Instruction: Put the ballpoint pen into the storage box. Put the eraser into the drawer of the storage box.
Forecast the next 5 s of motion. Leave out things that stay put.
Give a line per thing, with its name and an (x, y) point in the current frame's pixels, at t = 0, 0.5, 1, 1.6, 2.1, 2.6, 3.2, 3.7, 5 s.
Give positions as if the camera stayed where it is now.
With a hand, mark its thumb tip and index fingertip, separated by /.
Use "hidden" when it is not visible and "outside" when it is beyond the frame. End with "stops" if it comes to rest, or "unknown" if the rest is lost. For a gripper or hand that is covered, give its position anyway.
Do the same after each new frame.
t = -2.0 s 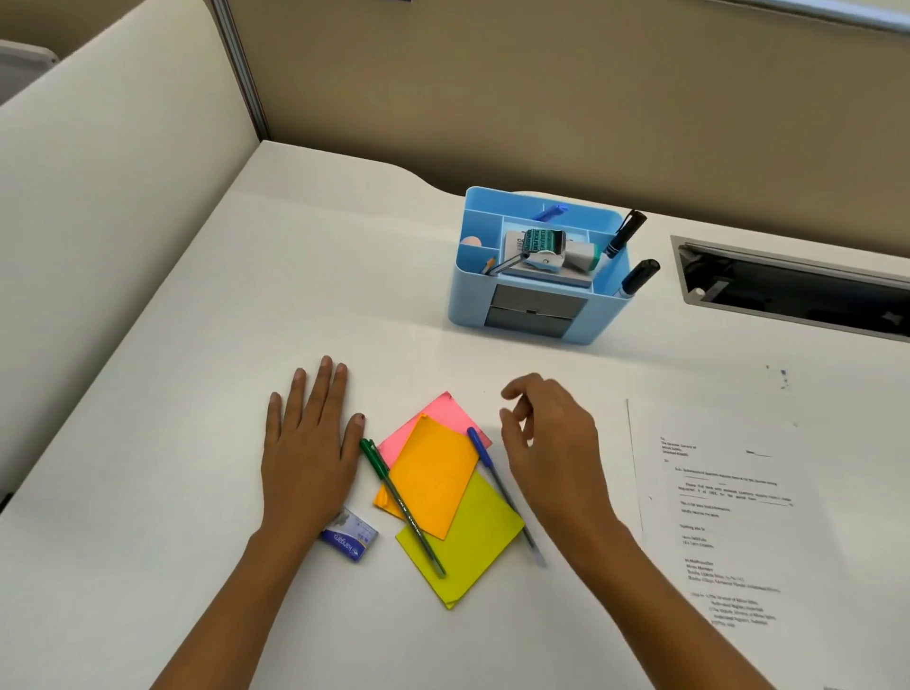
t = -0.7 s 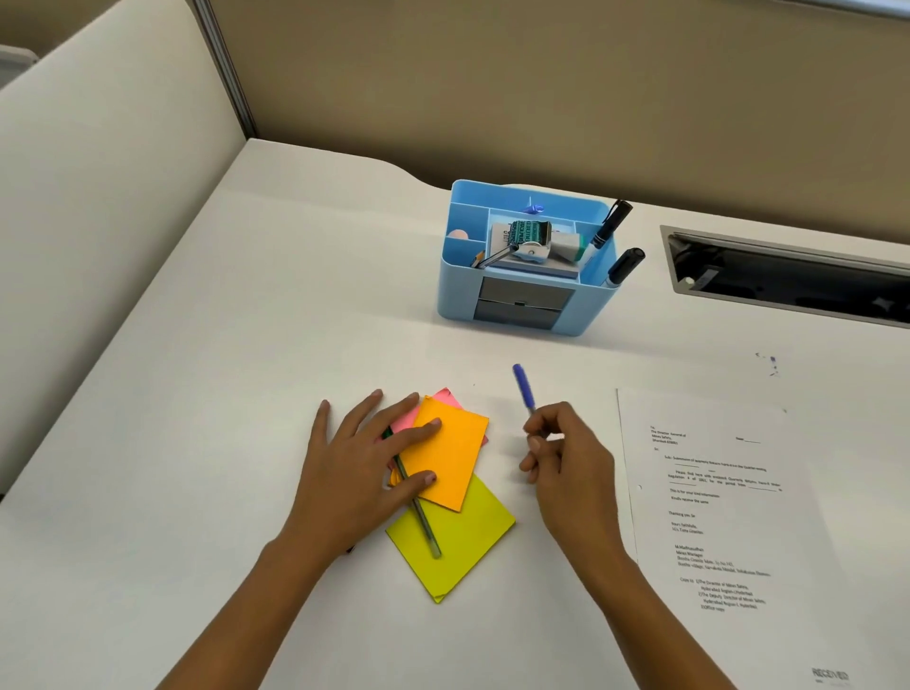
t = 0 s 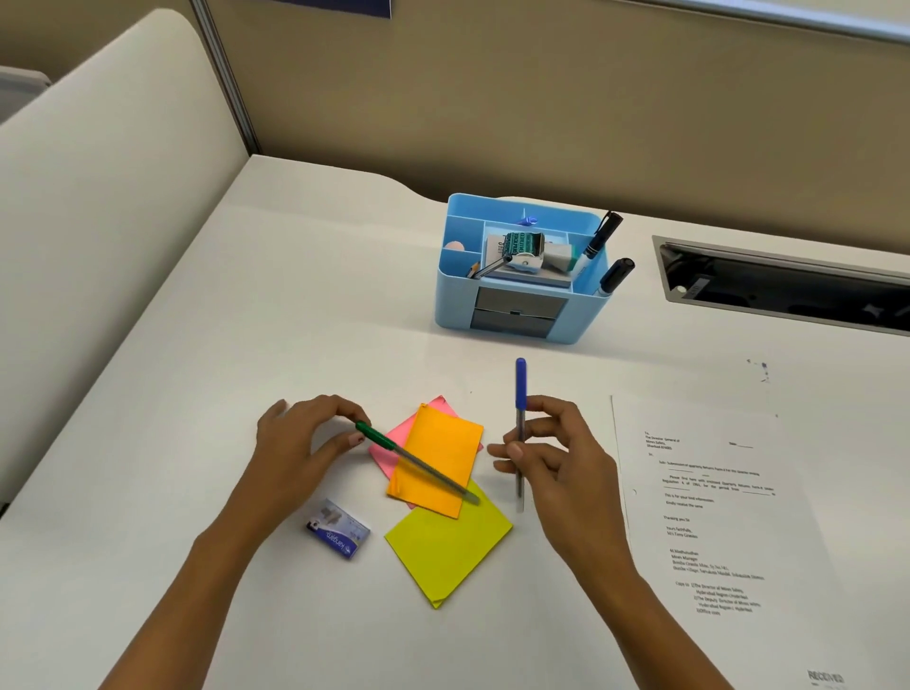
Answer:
blue ballpoint pen: (520, 431) (548, 304) (541, 165) (527, 205) stops
green ballpoint pen: (415, 461) (376, 355) (395, 248) (442, 171) (504, 124) (518, 202) (524, 207) stops
eraser in blue sleeve: (338, 528) (338, 528) (338, 528) (338, 528) (338, 528) (338, 528) (338, 528) (337, 526) (569, 435)
left hand: (361, 430)/(366, 426) (359, 323)/(361, 312) (390, 225)/(405, 204) (439, 172)/(449, 154) (495, 127)/(504, 107) (515, 189)/(524, 181) (460, 288)/(464, 261) (361, 553)/(327, 488) (509, 355)/(504, 317)
right hand: (511, 441)/(520, 409) (517, 309)/(532, 294) (550, 150)/(558, 145) (528, 190)/(532, 198) (578, 175)/(567, 170) (595, 245)/(590, 233) (532, 375)/(524, 359) (463, 506)/(450, 491) (565, 449)/(567, 444)

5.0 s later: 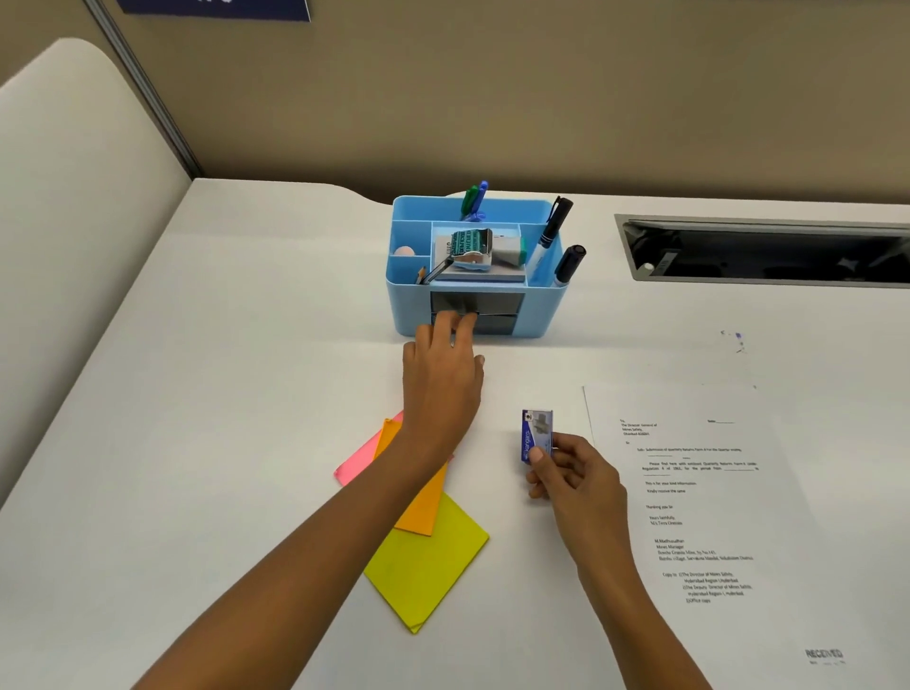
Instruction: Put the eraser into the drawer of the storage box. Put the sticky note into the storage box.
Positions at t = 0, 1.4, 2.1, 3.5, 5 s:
eraser in blue sleeve: (536, 435) (477, 338) (474, 339) hidden hidden
gray translucent lower drawer: (476, 324) (468, 355) (473, 352) (471, 324) (471, 324)
orange sticky note pad: (419, 498) (419, 498) (419, 498) (406, 481) (527, 164)
pink sticky note pad: (363, 461) (363, 461) (363, 461) (363, 461) (411, 431)
left hand: (473, 356)/(463, 318) (460, 422)/(464, 373) (444, 392)/(448, 376) (380, 474)/(355, 434) (370, 431)/(372, 431)
right hand: (536, 448)/(537, 443) (478, 343)/(493, 315) (519, 394)/(516, 379) (447, 475)/(458, 433) (582, 149)/(575, 157)

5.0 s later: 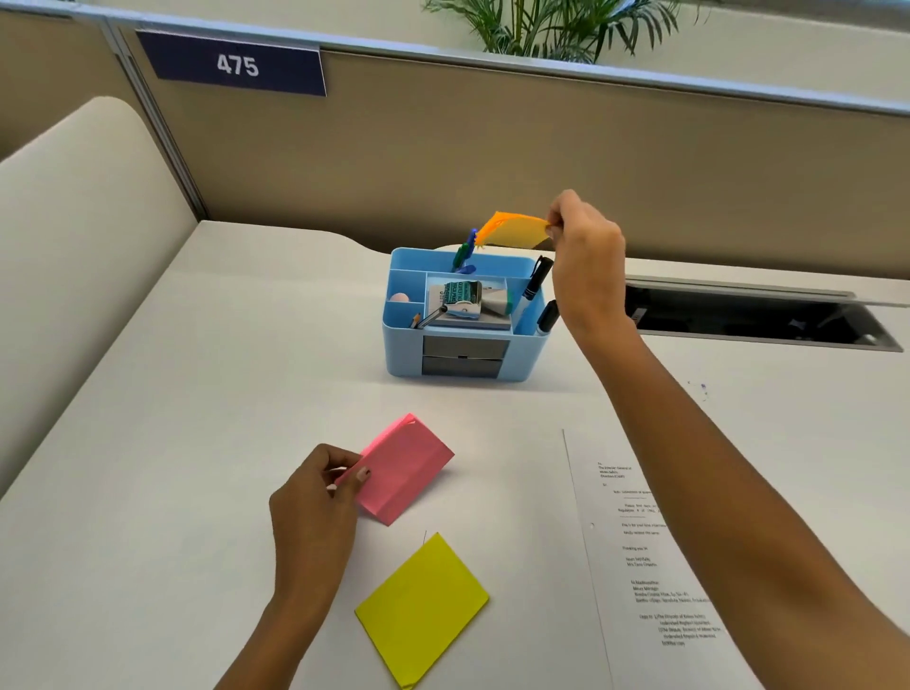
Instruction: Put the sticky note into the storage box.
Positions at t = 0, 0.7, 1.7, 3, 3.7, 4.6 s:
orange sticky note pad: (515, 230) (506, 264) (496, 259) stops
pink sticky note pad: (401, 468) (412, 449) (507, 221) (486, 269) stops
yellow sticky note pad: (422, 609) (422, 609) (422, 609) (441, 599) (451, 569) (524, 222)
left hand: (360, 468)/(364, 467) (380, 458)/(382, 450) (434, 489)/(420, 448) (457, 563)/(432, 522) (442, 523)/(429, 507) (429, 483)/(412, 432)
right hand: (562, 220)/(555, 225) (537, 239)/(532, 245) (541, 203)/(530, 195) (522, 283)/(510, 277) (469, 541)/(465, 531) (565, 211)/(557, 207)

